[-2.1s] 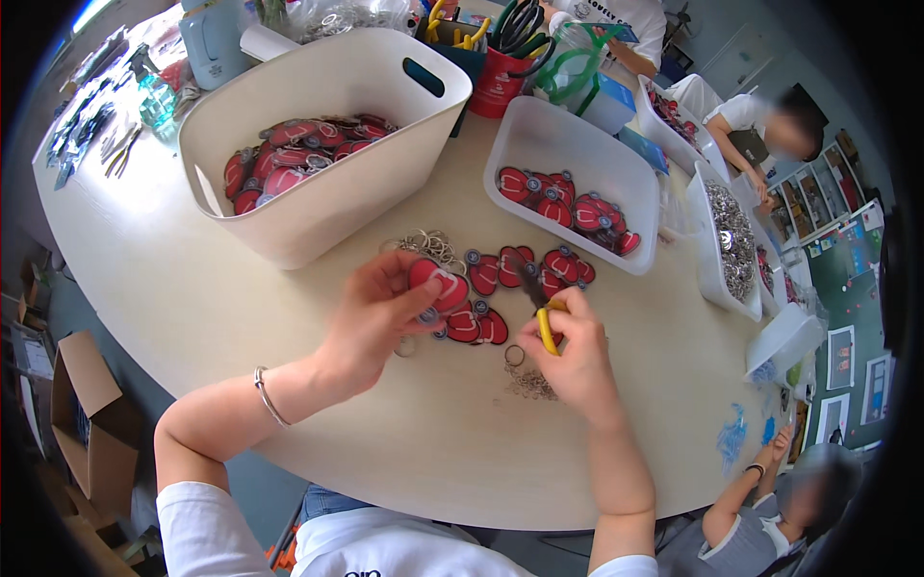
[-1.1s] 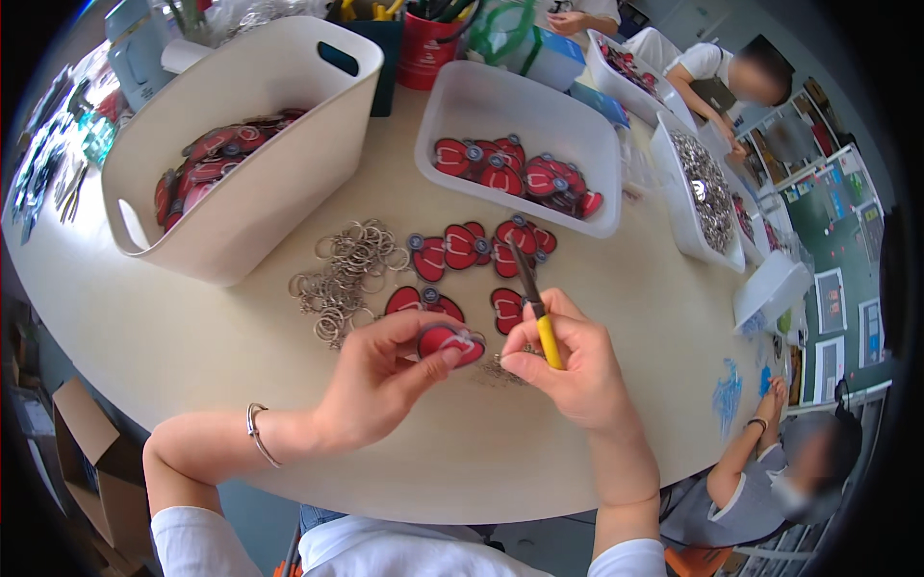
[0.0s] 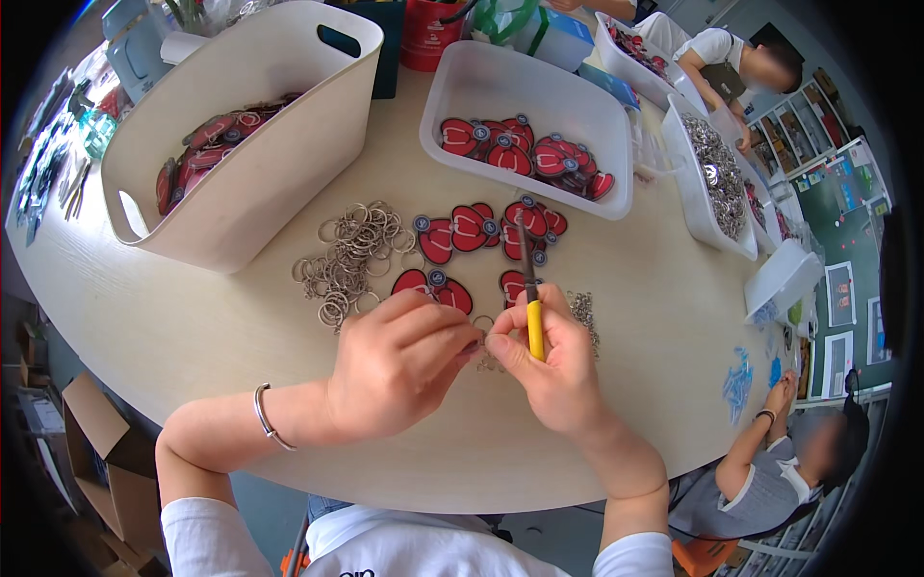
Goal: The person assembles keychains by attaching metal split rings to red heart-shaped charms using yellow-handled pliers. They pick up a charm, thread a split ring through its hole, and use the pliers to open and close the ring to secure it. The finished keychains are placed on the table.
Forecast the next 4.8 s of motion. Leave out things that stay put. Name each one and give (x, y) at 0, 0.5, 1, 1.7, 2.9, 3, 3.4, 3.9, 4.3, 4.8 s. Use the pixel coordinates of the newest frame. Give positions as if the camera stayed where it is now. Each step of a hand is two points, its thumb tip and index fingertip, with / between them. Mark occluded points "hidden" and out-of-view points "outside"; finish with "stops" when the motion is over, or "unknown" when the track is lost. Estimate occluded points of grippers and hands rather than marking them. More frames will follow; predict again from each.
yellow-handled pliers: (531, 293) (492, 291) (529, 312) (533, 374) (577, 281) (589, 288) (618, 299) (627, 310) (635, 320) (549, 367)
red heart-shaped charm: (471, 346) (457, 347) (466, 357) (467, 363) (476, 356) (480, 361) (494, 378) (497, 380) (486, 369) (425, 313)
metal split ring with chain: (484, 325) (484, 325) (484, 325) (484, 325) (525, 328) (528, 333) (536, 356) (534, 372) (546, 382) (459, 343)
left hand: (464, 348)/(469, 333) (452, 348)/(469, 336) (448, 355)/(469, 337) (450, 363)/(468, 338) (468, 359)/(477, 344) (473, 366)/(481, 350) (481, 385)/(491, 365) (481, 389)/(493, 367) (478, 376)/(487, 354) (406, 330)/(442, 307)
right hand: (486, 343)/(494, 336) (490, 335)/(500, 309) (485, 354)/(502, 338) (491, 360)/(503, 351) (523, 338)/(545, 327) (524, 346)/(548, 336) (528, 374)/(552, 358) (528, 389)/(555, 369) (534, 399)/(564, 376) (516, 401)/(566, 386)

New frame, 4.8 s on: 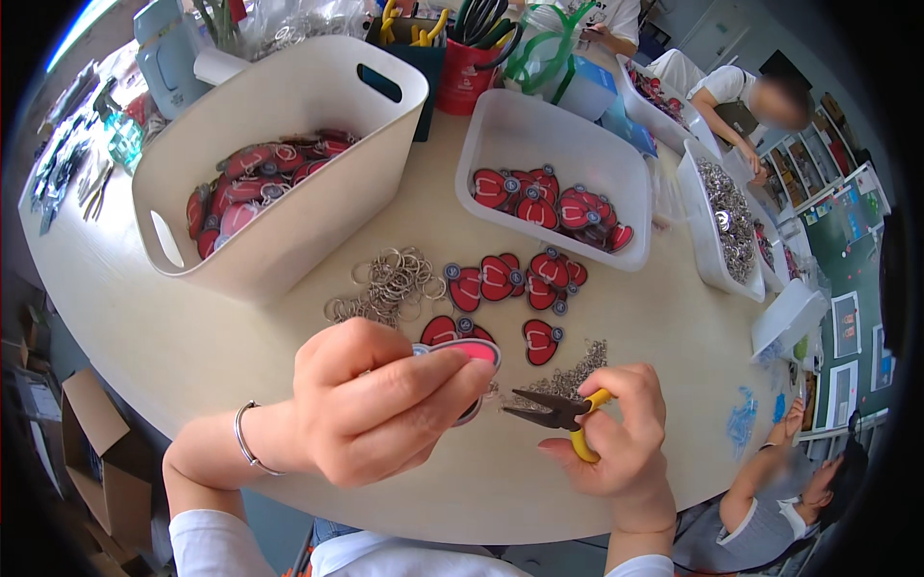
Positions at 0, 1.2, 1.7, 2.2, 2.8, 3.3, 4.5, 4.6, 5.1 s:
yellow-handled pliers: (567, 413) (536, 447) (528, 455) (524, 457) (534, 454) (528, 458) (469, 337) (513, 324) (526, 352)
red heart-shaped charm: (465, 366) (465, 419) (462, 426) (456, 424) (452, 421) (453, 419) hidden hidden hidden
red heart-shaped charm: (440, 332) (440, 332) (440, 332) (440, 332) (440, 332) (440, 332) (440, 332) (486, 322) (440, 338)
metal split ring with chain: (494, 394) (483, 444) hidden hidden hidden hidden hidden hidden hidden
left hand: (443, 379)/(484, 364) (415, 419)/(479, 420) (422, 429)/(476, 423) (427, 434)/(474, 426) (418, 418)/(479, 438) (425, 419)/(476, 437) (370, 282)/(347, 284) (419, 339)/(402, 320) (448, 336)/(445, 323)
right hand: (536, 443)/(582, 429) (500, 478)/(539, 457) (493, 473)/(544, 464) (504, 464)/(540, 464) (505, 459)/(553, 457) (508, 465)/(543, 460) (470, 354)/(487, 347) (490, 342)/(512, 343) (521, 386)/(526, 370)

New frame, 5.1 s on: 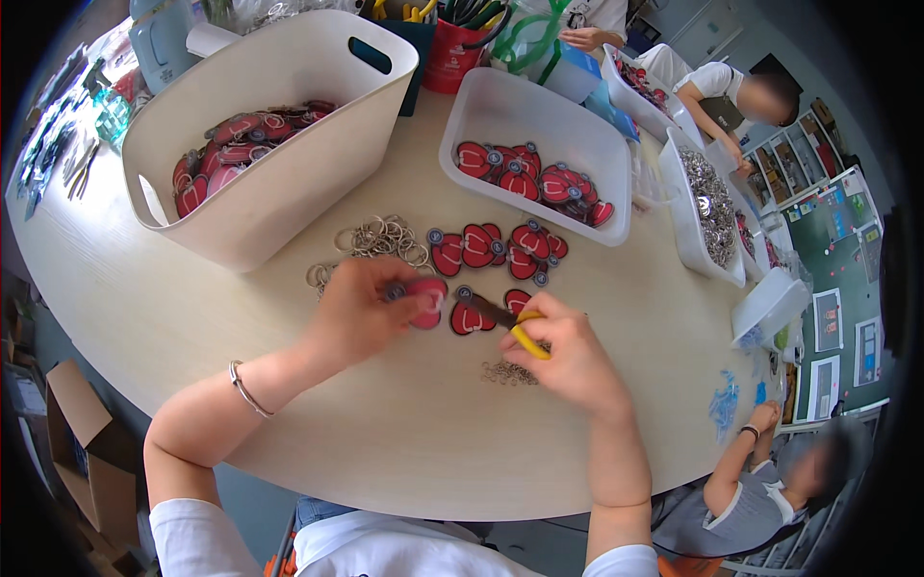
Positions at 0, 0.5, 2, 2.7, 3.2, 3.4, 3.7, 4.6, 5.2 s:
yellow-handled pliers: (508, 322) (480, 334) (531, 321) (524, 335) (474, 306) (409, 315) (410, 352) (589, 292) (596, 286)
red heart-shaped charm: (423, 301) (410, 260) (464, 335) (461, 335) (340, 244) (327, 243) (270, 250) hidden hidden
left hand: (430, 303)/(427, 291) (412, 262)/(408, 253) (453, 365)/(465, 349) (447, 368)/(461, 355) (363, 262)/(356, 226) (372, 274)/(363, 235) (391, 289)/(386, 254) (465, 383)/(473, 364) (468, 386)/(474, 371)
right hand: (503, 355)/(508, 340) (487, 365)/(493, 347) (478, 358)/(489, 350) (480, 369)/(499, 355) (450, 347)/(460, 334) (393, 345)/(408, 326) (375, 352)/(391, 329) (504, 372)/(548, 344) (510, 364)/(551, 340)

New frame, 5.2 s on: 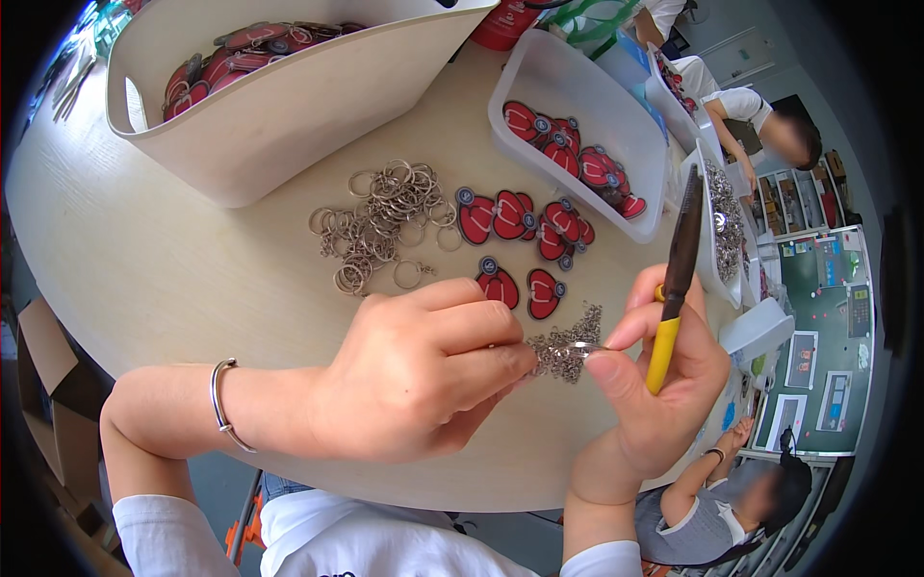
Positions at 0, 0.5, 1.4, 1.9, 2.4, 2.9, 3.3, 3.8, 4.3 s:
yellow-handled pliers: (674, 293) (690, 305) (698, 317) (707, 324) (706, 313) (649, 354) (597, 368) (551, 390) (564, 391)
red heart-shaped charm: hidden hidden hidden hidden hidden (517, 314) (497, 299) (500, 306) (486, 296)
metal split ring with chain: (583, 348) (598, 357) (593, 372) (599, 378) (605, 363) (526, 348) (524, 346) (510, 348) (499, 362)
left hand: (498, 377)/(515, 363) (493, 377)/(517, 361) (491, 373)/(515, 356) (494, 373)/(517, 351) (496, 376)/(520, 358) (455, 332)/(517, 320) (430, 314)/(516, 320) (436, 332)/(507, 302) (390, 323)/(501, 315)
right hand: (570, 364)/(612, 342) (576, 367)/(618, 344) (569, 386)/(613, 357) (572, 393)/(616, 370) (583, 379)/(627, 352) (561, 441)/(625, 376) (553, 419)/(614, 387) (533, 397)/(583, 413) (499, 424)/(558, 407)

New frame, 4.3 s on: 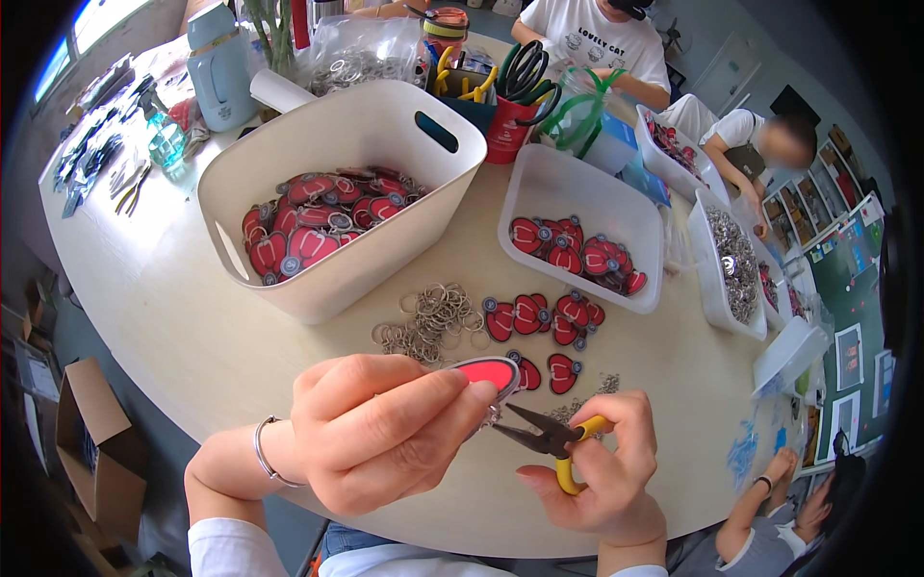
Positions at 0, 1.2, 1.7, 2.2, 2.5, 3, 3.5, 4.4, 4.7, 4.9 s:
yellow-handled pliers: (560, 440) (533, 446) (533, 444) (523, 450) (531, 446) (532, 440) (537, 336) (562, 364) (533, 384) (562, 361)
red heart-shaped charm: (482, 381) (479, 388) (483, 400) (472, 394) (478, 395) (478, 385) (279, 198) hidden hidden hidden
red heart-shaped charm: (525, 374) (525, 374) (525, 374) (525, 374) (525, 374) (525, 374) (525, 374) (497, 378) (497, 383) (505, 395)
left hand: (433, 399)/(484, 390) (445, 403)/(476, 397) (441, 422)/(486, 405) (440, 418)/(476, 403) (428, 420)/(484, 407) (433, 408)/(484, 394) (279, 193)/(272, 186) (492, 389)/(502, 367) (501, 388)/(504, 376) (508, 394)/(508, 386)
right hand: (514, 466)/(557, 452) (515, 459)/(534, 446) (540, 444)/(542, 421) (523, 453)/(532, 440) (536, 438)/(549, 435) (530, 434)/(563, 448) (533, 382)/(552, 363) (548, 411)/(555, 394) (538, 423)/(544, 408) (544, 403)/(552, 397)

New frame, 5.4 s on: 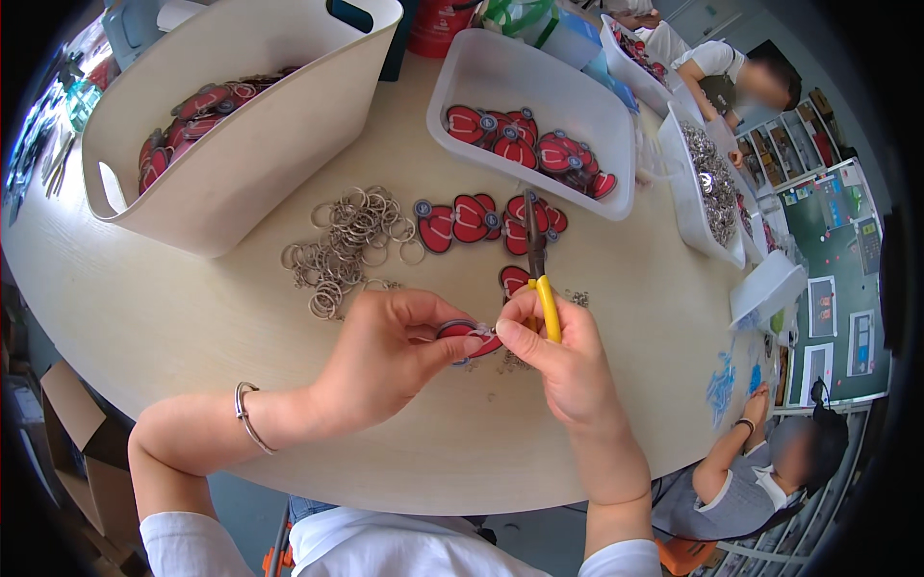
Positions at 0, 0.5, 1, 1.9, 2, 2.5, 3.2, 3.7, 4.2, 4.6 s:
yellow-handled pliers: (539, 268) (548, 279) (538, 298) (410, 267) (412, 286) (499, 229) (591, 239) (597, 242) (598, 247) (604, 249)
red heart-shaped charm: (468, 340) (469, 341) (472, 331) (363, 218) (369, 218) (471, 292) (501, 342) (506, 344) (508, 346) (484, 325)
metal split ring with chain: (378, 291) (378, 291) (378, 291) (435, 305) (438, 305) (480, 315) (518, 370) (518, 374) (514, 383) (522, 387)
left hand: (475, 342)/(472, 334) (459, 345)/(466, 329) (444, 346)/(462, 327) (339, 230)/(327, 192) (344, 234)/(332, 195) (450, 322)/(458, 310) (457, 361)/(473, 348) stops
right hand: (498, 324)/(499, 327) (490, 325)/(494, 326) (496, 340)/(509, 332) (406, 319)/(416, 286) (402, 314)/(412, 284) (468, 288)/(481, 273) (531, 347)/(532, 332) (539, 356)/(538, 334) (539, 366)/(538, 342) (542, 368)/(542, 343)

